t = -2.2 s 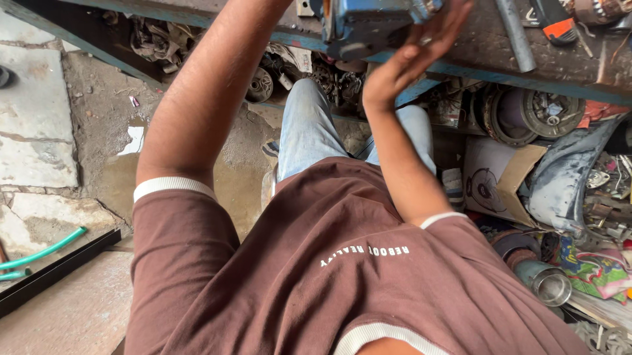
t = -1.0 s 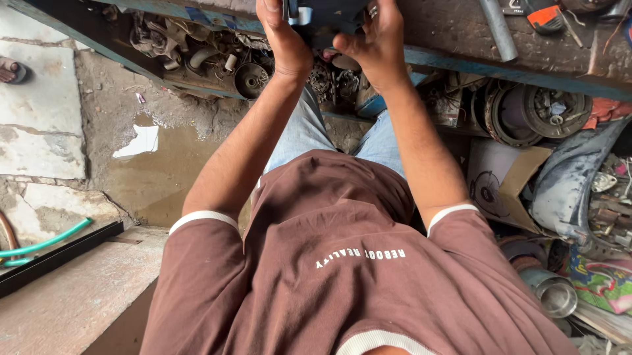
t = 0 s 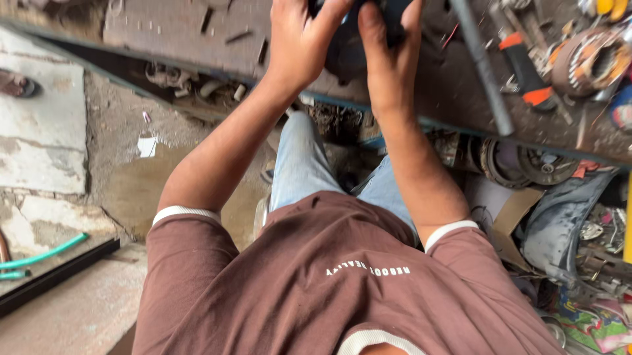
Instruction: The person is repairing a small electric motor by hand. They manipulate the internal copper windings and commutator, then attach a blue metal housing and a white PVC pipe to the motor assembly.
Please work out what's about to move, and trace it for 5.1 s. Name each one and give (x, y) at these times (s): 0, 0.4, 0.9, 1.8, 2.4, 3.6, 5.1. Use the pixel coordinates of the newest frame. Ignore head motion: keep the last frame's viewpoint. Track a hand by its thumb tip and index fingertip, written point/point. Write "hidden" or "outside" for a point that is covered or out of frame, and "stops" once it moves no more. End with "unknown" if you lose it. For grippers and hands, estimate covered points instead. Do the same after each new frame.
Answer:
blue motor pump with white PVC pipe: (355, 25) outside outside outside outside outside outside
claw hammer with grey handle: (481, 61) (481, 61) (481, 61) (481, 61) (481, 61) (481, 61) outside
right hand: (370, 18)/outside outside outside outside outside outside outside

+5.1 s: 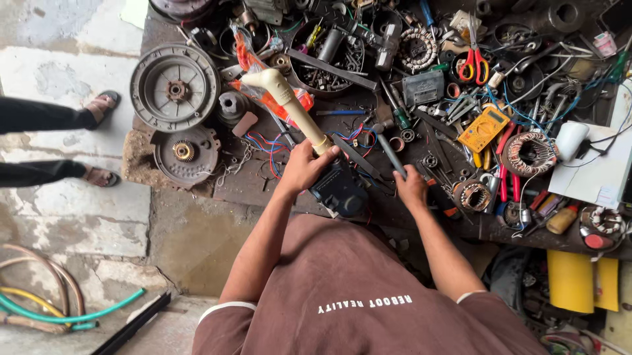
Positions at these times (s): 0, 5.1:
claw hammer with grey handle: (392, 156) (387, 191)
right hand: (394, 168)/(403, 165) (378, 203)/(372, 208)

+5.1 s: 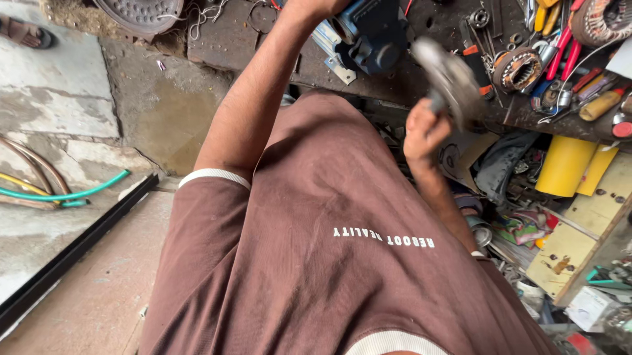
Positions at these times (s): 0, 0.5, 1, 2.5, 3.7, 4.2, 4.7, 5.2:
blue motor pump with white PVC pipe: hidden hidden (356, 37) (365, 51) hidden hidden (369, 50) (343, 75)
claw hammer with grey handle: (441, 89) (421, 84) (418, 80) (405, 103) (396, 122) (413, 120) (416, 110) (449, 48)
right hand: (428, 106)/(415, 110) (413, 108)/(409, 122) (413, 98)/(403, 114) (403, 117)/(403, 123) (392, 138)/(399, 142) (407, 137)/(408, 135) (410, 127)/(410, 134) (439, 60)/(460, 67)

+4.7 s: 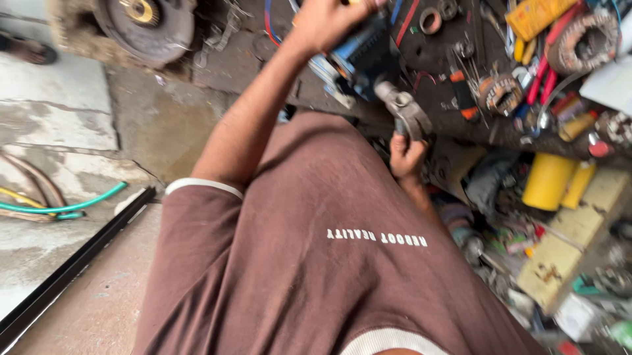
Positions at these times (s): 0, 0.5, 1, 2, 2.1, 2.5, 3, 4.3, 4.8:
blue motor pump with white PVC pipe: (357, 57) (333, 79) (335, 86) (324, 62) (328, 55) (332, 58) (304, 51) (315, 25) (310, 26)
claw hammer with grey handle: (403, 118) (433, 65) (451, 41) stops
small dark bolt: (249, 71) (249, 71) (249, 71) hidden hidden hidden (232, 72) hidden hidden
left hand: (374, 4)/outside (350, 35)/(339, 19) (341, 34)/(333, 20) (322, 41)/(312, 6) (278, 45)/(269, 29) (220, 65)/(209, 68) (215, 79)/(204, 77) (323, 76)/(340, 56) (323, 77)/(344, 58)
right hand: (397, 133)/(397, 140) (424, 70)/(444, 78) (513, 4)/outside (339, 95)/(375, 36) (341, 91)/(380, 41) (343, 90)/(375, 57) (315, 80)/(353, 39) (331, 62)/(359, 39) (338, 62)/(347, 47)

